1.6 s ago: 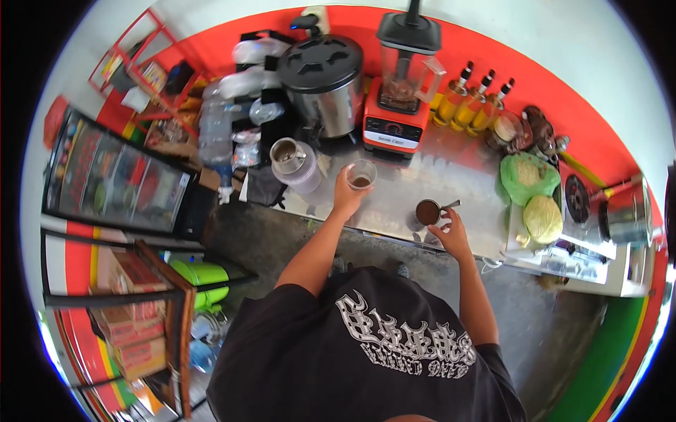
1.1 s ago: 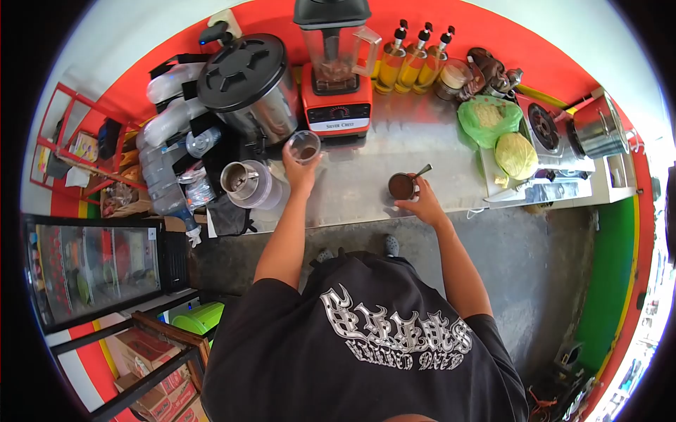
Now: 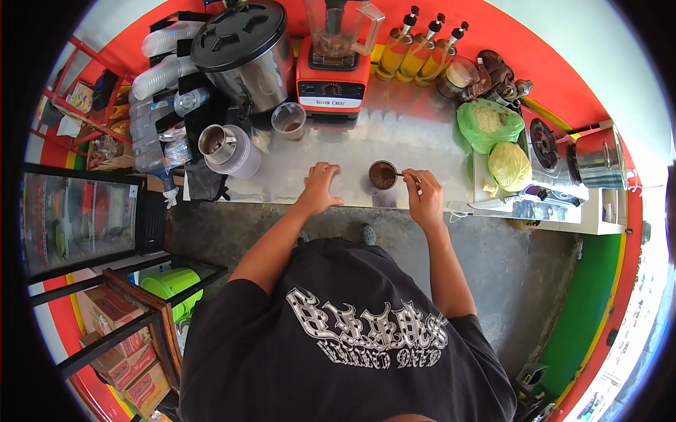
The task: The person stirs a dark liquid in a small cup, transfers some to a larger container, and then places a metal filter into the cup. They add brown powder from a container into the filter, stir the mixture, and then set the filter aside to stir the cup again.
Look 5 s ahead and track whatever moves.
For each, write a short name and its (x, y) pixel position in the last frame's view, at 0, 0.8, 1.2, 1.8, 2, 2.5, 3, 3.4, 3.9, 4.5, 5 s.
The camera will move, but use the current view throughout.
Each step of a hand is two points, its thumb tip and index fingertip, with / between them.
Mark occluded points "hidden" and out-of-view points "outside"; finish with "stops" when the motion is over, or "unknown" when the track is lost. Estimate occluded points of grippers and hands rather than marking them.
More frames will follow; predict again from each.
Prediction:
left hand: (340, 201)/(339, 169) (340, 200)/(336, 172) (341, 197)/(338, 169) (374, 193)/(380, 158) (374, 192)/(379, 159) (374, 190)/(377, 159) (374, 190)/(377, 159) (374, 189)/(377, 159) (373, 189)/(377, 158) (371, 187)/(373, 160) (367, 187)/(368, 163)

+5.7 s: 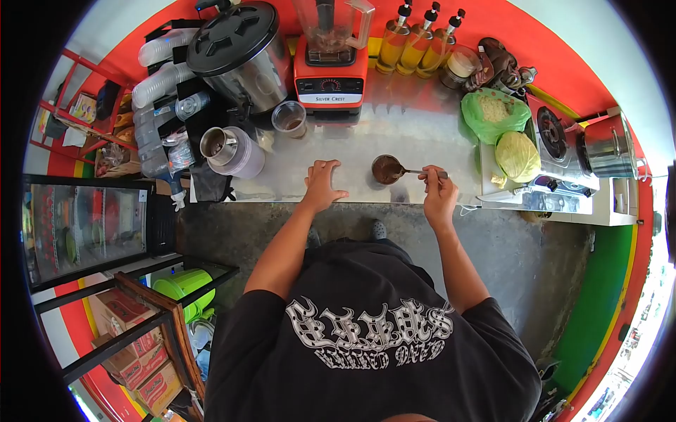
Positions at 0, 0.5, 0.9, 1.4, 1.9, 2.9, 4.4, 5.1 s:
right hand: (430, 167)/(423, 167) (409, 170)/(405, 170) (408, 169)/(404, 168) (427, 166)/(421, 166) (416, 168)/(411, 168) (428, 165)/(420, 165) (419, 165)/(414, 166) (411, 170)/(407, 169)

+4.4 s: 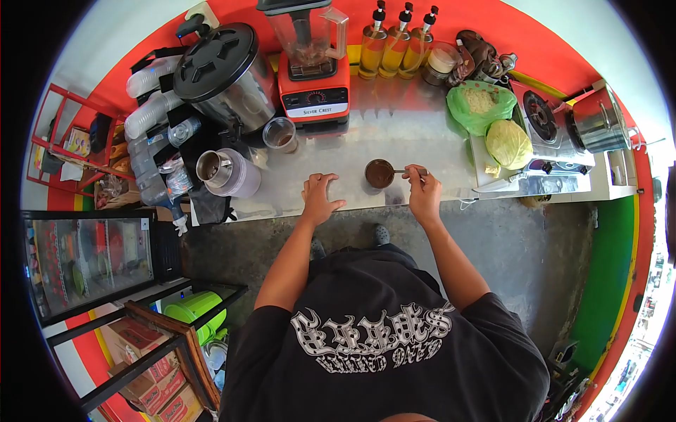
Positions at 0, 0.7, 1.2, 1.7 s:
left hand: (344, 202)/(337, 176) (344, 202)/(337, 176) (366, 191)/(365, 158) (374, 191)/(370, 158)
right hand: (411, 166)/(406, 167) (403, 171)/(400, 171) (400, 174)/(398, 171) (397, 171)/(397, 167)

